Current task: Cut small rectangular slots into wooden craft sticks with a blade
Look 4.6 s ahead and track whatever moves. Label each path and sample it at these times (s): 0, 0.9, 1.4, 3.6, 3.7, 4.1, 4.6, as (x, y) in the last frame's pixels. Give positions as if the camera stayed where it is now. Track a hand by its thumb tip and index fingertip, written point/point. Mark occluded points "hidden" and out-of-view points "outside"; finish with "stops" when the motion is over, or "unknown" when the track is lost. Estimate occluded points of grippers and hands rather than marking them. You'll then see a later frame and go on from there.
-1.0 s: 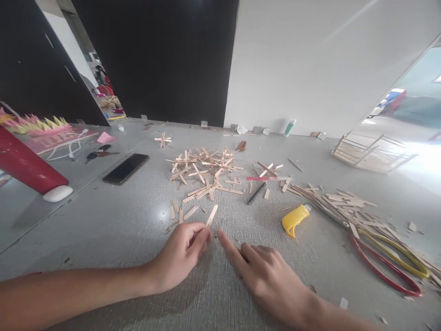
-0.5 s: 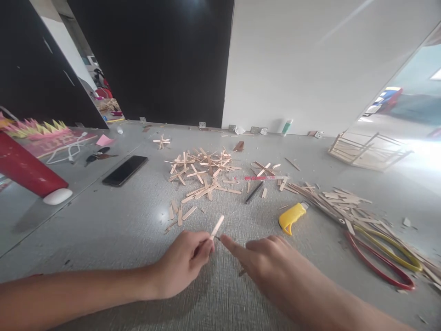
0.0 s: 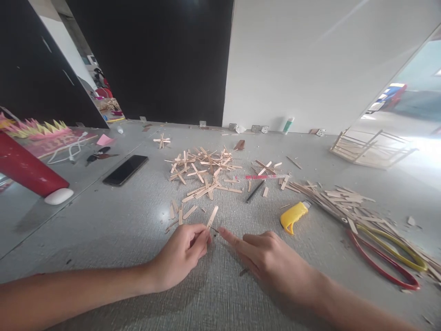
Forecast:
slotted wooden craft stick: (211, 221) (216, 242) stops
thin blade-like wooden strip: (216, 231) (223, 252) (222, 251) hidden hidden (217, 245) (219, 250)
left hand: (217, 234)/(211, 256) (220, 254)/(226, 233) (219, 254)/(227, 233) (219, 252)/(208, 277) (220, 252)/(209, 278) stops
right hand: (248, 251)/(226, 234) (256, 279)/(232, 254) (255, 279)/(234, 254) unknown

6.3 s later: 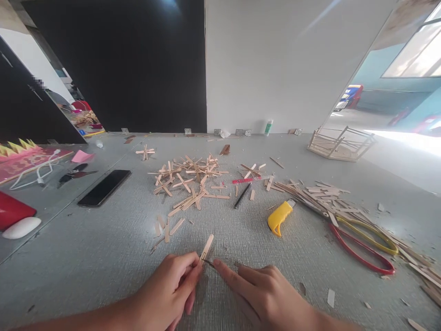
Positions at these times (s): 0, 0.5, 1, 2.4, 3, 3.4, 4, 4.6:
slotted wooden craft stick: (206, 249) (205, 248) (205, 243) (210, 261) (210, 259) (195, 239) (198, 241) (200, 244)
thin blade-like wooden strip: (209, 263) (209, 263) (209, 259) (211, 253) (211, 253) (215, 254) (213, 253) (220, 262)
left hand: (213, 268)/(200, 294) (215, 268)/(200, 293) (211, 263)/(201, 291) (201, 269)/(208, 265) (203, 264)/(207, 272) (196, 251)/(196, 266) (197, 254)/(201, 264) (199, 257)/(200, 270)
right hand: (244, 289)/(221, 266) (244, 290)/(221, 267) (242, 288)/(222, 262) (246, 287)/(225, 265) (246, 284)/(226, 261) (247, 285)/(225, 256) (245, 286)/(224, 259) (245, 285)/(229, 267)

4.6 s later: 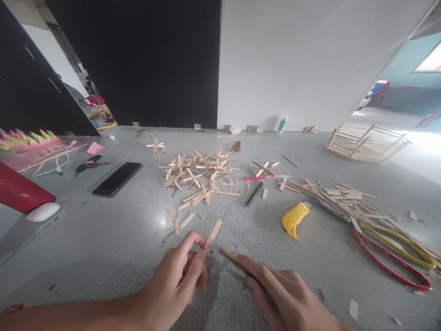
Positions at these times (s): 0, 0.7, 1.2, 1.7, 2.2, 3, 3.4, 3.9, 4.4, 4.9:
slotted wooden craft stick: (211, 239) (211, 238) (213, 243) (219, 253) (216, 240) (217, 241) (220, 246) (217, 245) (217, 243) (210, 235)
thin blade-like wooden strip: (232, 259) (229, 256) (230, 257) (230, 276) (231, 248) (224, 256) (224, 260) (221, 255) (218, 251) (233, 250)
left hand: (210, 253)/(210, 266) (212, 254)/(209, 265) (211, 254)/(206, 274) (220, 262)/(210, 282) (214, 247)/(215, 272) (219, 257)/(206, 284) (223, 258)/(212, 282) (222, 259)/(208, 278) (223, 257)/(207, 276) (217, 246)/(218, 242)
right hand: (258, 285)/(242, 265) (259, 288)/(242, 263) (262, 291)/(245, 264) (262, 314)/(241, 284) (268, 286)/(243, 257) (262, 295)/(237, 261) (269, 305)/(235, 264) (269, 300)/(232, 264) (247, 264)/(241, 280) (257, 289)/(230, 267)

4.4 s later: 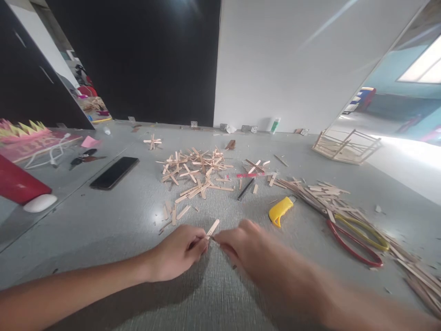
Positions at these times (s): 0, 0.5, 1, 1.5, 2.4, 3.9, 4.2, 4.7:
slotted wooden craft stick: (211, 232) (205, 225) (206, 225) (205, 225) hidden (203, 218) stops
thin blade-like wooden strip: (212, 238) (225, 238) (216, 234) (207, 229) hidden (206, 226) stops
left hand: (216, 243)/(201, 260) (211, 233)/(212, 231) (216, 232)/(205, 240) (215, 233)/(203, 239) (212, 234)/(203, 240) stops
right hand: (237, 248)/(232, 262) (245, 269)/(223, 252) (234, 234)/(228, 239) (233, 248)/(220, 242) (217, 227)/(213, 232) (223, 237)/(213, 228) (221, 237)/(213, 229) (220, 237)/(214, 232)

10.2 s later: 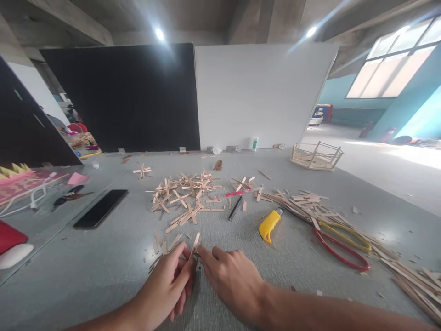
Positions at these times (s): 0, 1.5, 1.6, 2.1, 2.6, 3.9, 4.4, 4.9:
slotted wooden craft stick: (194, 245) (193, 245) (195, 245) (194, 243) (190, 235) (190, 241) stops
thin blade-like wooden strip: (197, 255) (195, 254) (196, 255) (196, 252) (192, 246) (201, 250) stops
left hand: (203, 259)/(195, 274) (202, 259)/(194, 272) (201, 259)/(193, 274) (200, 258)/(194, 272) (198, 252)/(195, 264) (198, 255)/(197, 275) stops
right hand: (216, 267)/(207, 259) (214, 267)/(205, 254) (215, 267)/(205, 253) (216, 266)/(204, 251) (223, 267)/(201, 245) (235, 274)/(213, 256) stops

